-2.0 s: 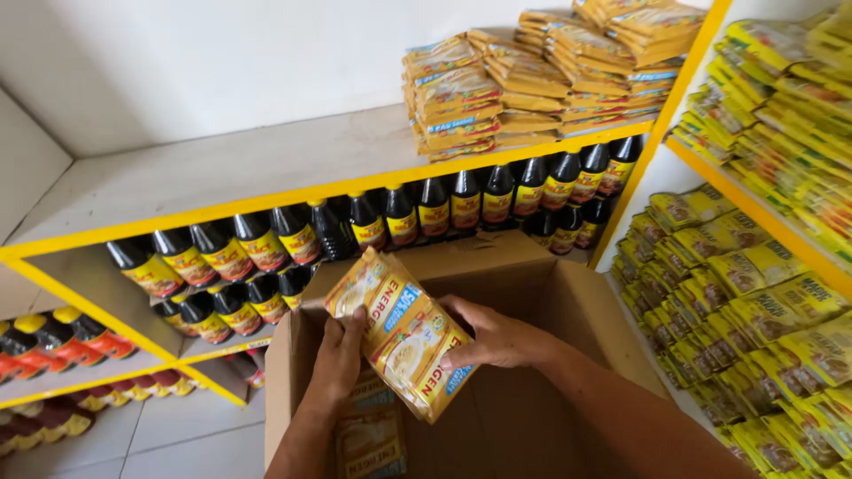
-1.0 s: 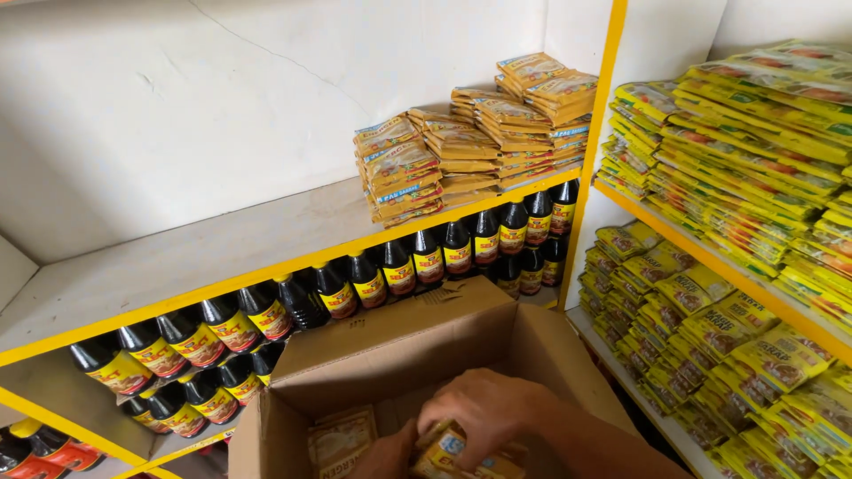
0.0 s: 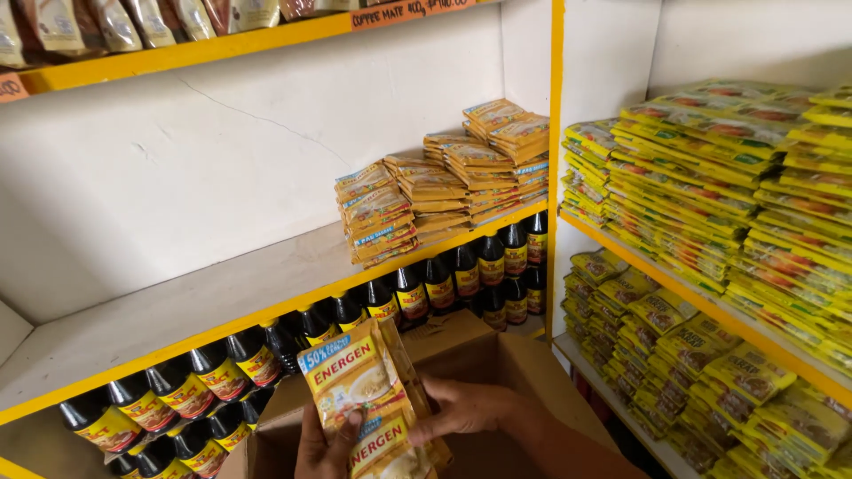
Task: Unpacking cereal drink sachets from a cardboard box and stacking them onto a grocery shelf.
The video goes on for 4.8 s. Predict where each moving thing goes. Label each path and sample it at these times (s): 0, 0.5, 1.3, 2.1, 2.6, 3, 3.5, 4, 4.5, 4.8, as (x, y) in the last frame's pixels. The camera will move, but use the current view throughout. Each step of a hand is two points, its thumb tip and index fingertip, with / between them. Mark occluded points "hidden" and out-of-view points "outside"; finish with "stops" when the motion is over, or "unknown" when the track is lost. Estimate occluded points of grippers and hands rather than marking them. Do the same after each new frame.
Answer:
bundle of yellow Energen sachets: (369, 406) (392, 360) (433, 261) (450, 279) (446, 301) (447, 308) (444, 313) (439, 321) (434, 327) (433, 327)
left hand: (356, 415)/(341, 387) (354, 363)/(359, 342) (398, 252)/(405, 237) (301, 410)/(250, 388) (287, 365)/(266, 352) (275, 342)/(278, 322) (295, 346)/(275, 320) (304, 338)/(259, 338) (296, 338)/(263, 323) (293, 342)/(261, 339)
right hand: (413, 436)/(390, 388) (423, 343)/(406, 322) (489, 282)/(450, 249) (477, 294)/(464, 263) (472, 312)/(458, 281) (469, 319)/(458, 288) (468, 323)/(455, 292) (463, 327)/(449, 299) stops

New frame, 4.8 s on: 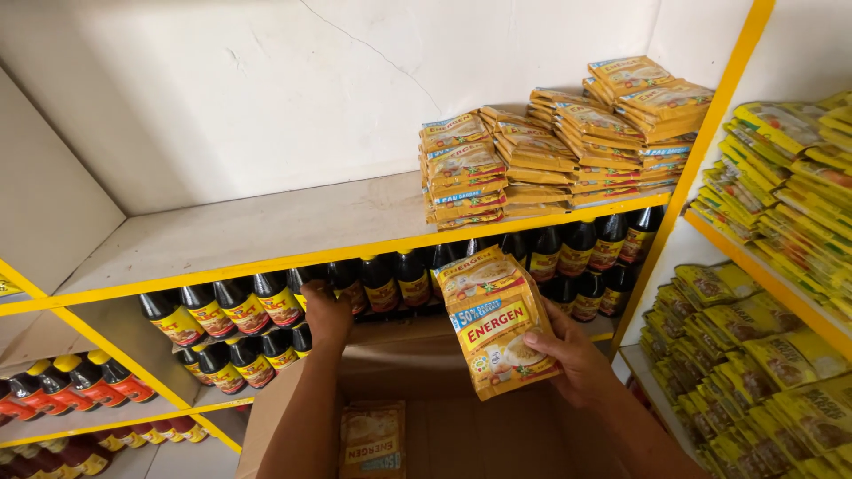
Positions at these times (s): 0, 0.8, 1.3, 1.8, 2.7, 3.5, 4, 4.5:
bundle of yellow Energen sachets: (495, 321) (503, 316) (536, 251) (588, 78) (536, 115) (528, 123) stops
large plain cardboard box: (439, 412) (439, 412) (439, 412) (439, 412) (439, 412) (468, 439) (457, 463) (465, 453)
left hand: (347, 293)/(319, 284) (390, 307)/(380, 314) (517, 274)/(496, 230) (566, 87)/(545, 67) (508, 102)/(486, 104) (327, 421)/(300, 378) (313, 471)/(294, 462) (379, 421)/(368, 396)
right hand: (526, 337)/(517, 298) (533, 333)/(523, 287) (574, 290)/(573, 227) (627, 93)/(618, 48) (543, 145)/(539, 113) (517, 341)/(508, 302) (505, 364)/(488, 318) (445, 398)/(433, 350)

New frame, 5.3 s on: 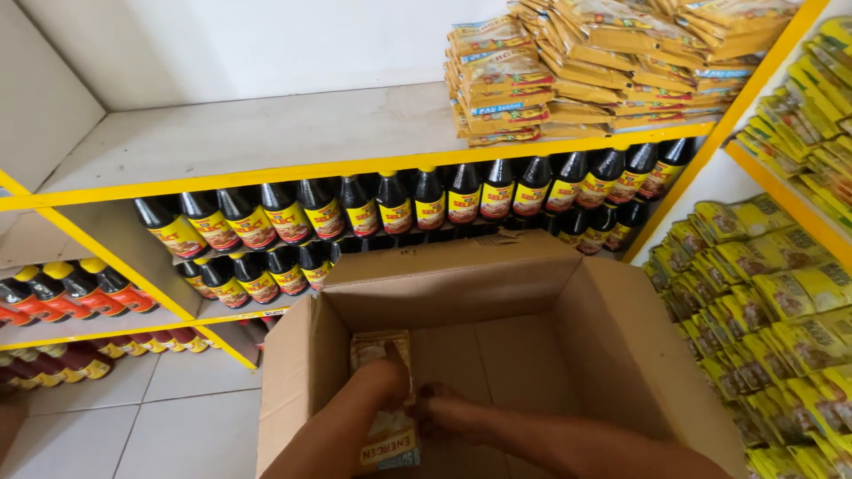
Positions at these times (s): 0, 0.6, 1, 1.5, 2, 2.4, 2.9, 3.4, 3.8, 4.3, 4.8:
bundle of yellow Energen sachets: (386, 403) (427, 397) (440, 391) (472, 390) (459, 397) (455, 400) (436, 418) (460, 354) (479, 306) (467, 307) (463, 335)
left hand: (406, 364)/(408, 350) (415, 352)/(419, 342) (417, 364)/(413, 351) (417, 378)/(414, 357) (411, 439)/(408, 402) (425, 422)/(421, 377) (429, 377)/(424, 332) (440, 344)/(423, 294) (417, 306)/(404, 266) (462, 329)/(436, 285) (450, 332)/(447, 287)
right hand: (407, 407)/(407, 408) (422, 395)/(423, 389) (437, 386)/(432, 386) (472, 370)/(467, 385) (462, 393)/(475, 377) (460, 383)/(478, 370) (443, 408)/(436, 381) (460, 357)/(466, 321) (498, 313)/(488, 263) (476, 302)/(481, 254) (498, 298)/(514, 226)

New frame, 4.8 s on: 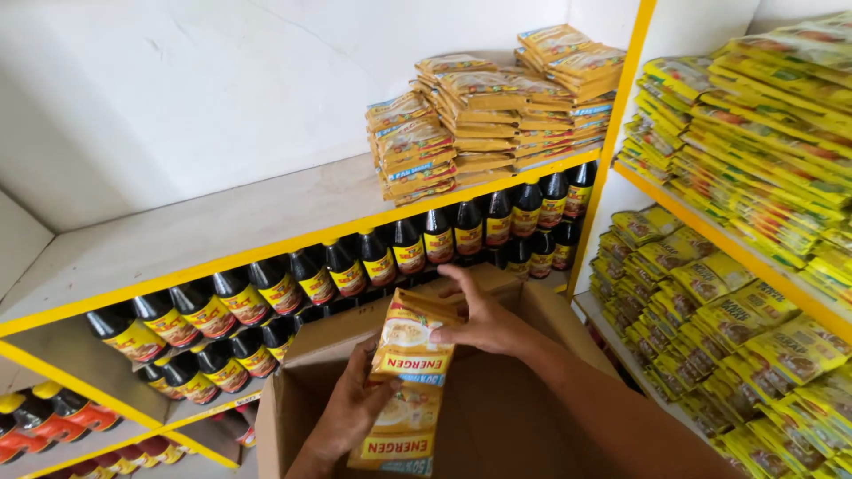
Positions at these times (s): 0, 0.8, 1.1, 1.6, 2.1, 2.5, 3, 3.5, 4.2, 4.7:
bundle of yellow Energen sachets: (407, 383) (436, 372) (439, 331) (560, 236) (662, 206) (690, 102) (568, 54) (568, 60) (550, 47) (556, 60)
left hand: (398, 383)/(390, 340) (412, 389)/(412, 345) (393, 354)/(366, 323) (496, 306)/(516, 309) (566, 229)/(556, 206) (614, 129)/(572, 88) (547, 42)/(501, 34) (561, 120)/(546, 70) (532, 92)/(527, 67) (533, 189)/(537, 134)
right hand: (434, 340)/(440, 270) (444, 354)/(431, 340) (450, 308)/(441, 296) (583, 229)/(573, 215) (695, 232)/(680, 202) (717, 164)/(671, 139) (597, 76)/(571, 94) (580, 91)/(565, 107) (523, 119)/(565, 55) (546, 199)/(579, 139)

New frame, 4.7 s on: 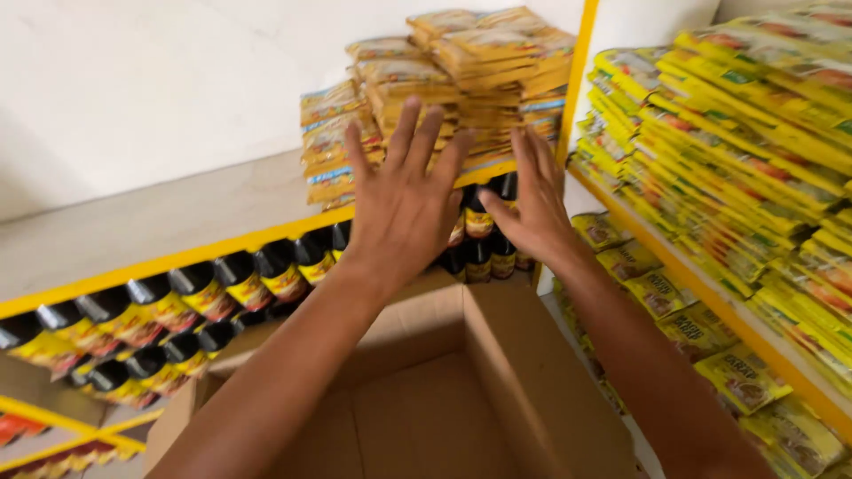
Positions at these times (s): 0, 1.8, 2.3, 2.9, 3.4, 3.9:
printed Lucky Me cardboard box: hidden (385, 471) (396, 471) outside outside outside
right hand: (484, 198)/(517, 131) (425, 443)/(428, 421) (428, 464)/(432, 429) outside outside outside

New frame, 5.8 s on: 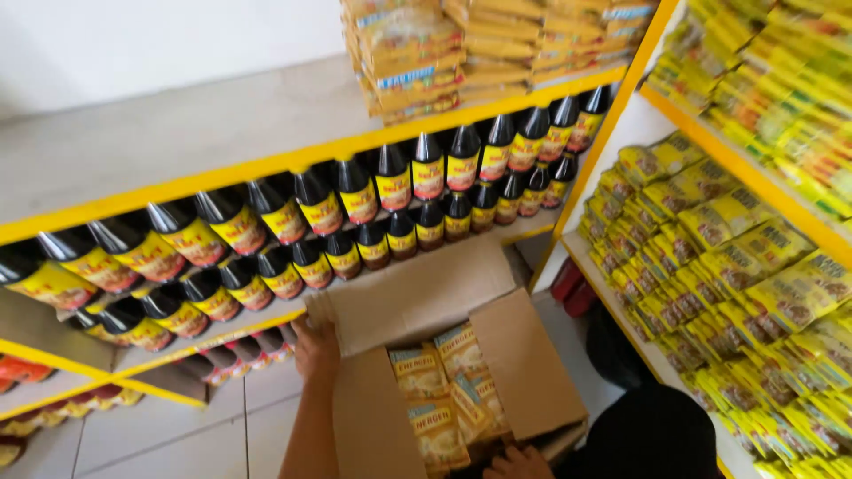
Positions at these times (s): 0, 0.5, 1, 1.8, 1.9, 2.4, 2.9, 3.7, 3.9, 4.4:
printed Lucky Me cardboard box: (446, 379) (439, 341) (443, 371) (449, 391) (453, 391) (449, 401) (454, 400) (438, 400) stops
small bunch of yellow Energen sachets: (429, 406) (429, 406) (429, 406) (429, 406) (429, 406) (429, 406) (429, 406) (399, 408) stops
left hand: (329, 321)/(301, 311) (335, 318)/(323, 314) (327, 329)/(312, 319) (390, 385)/(366, 328) (363, 388)/(350, 334) (310, 436)/(291, 425) (346, 434)/(330, 428) (412, 418)/(387, 403) (417, 428)/(385, 406) (422, 401)/(402, 394)

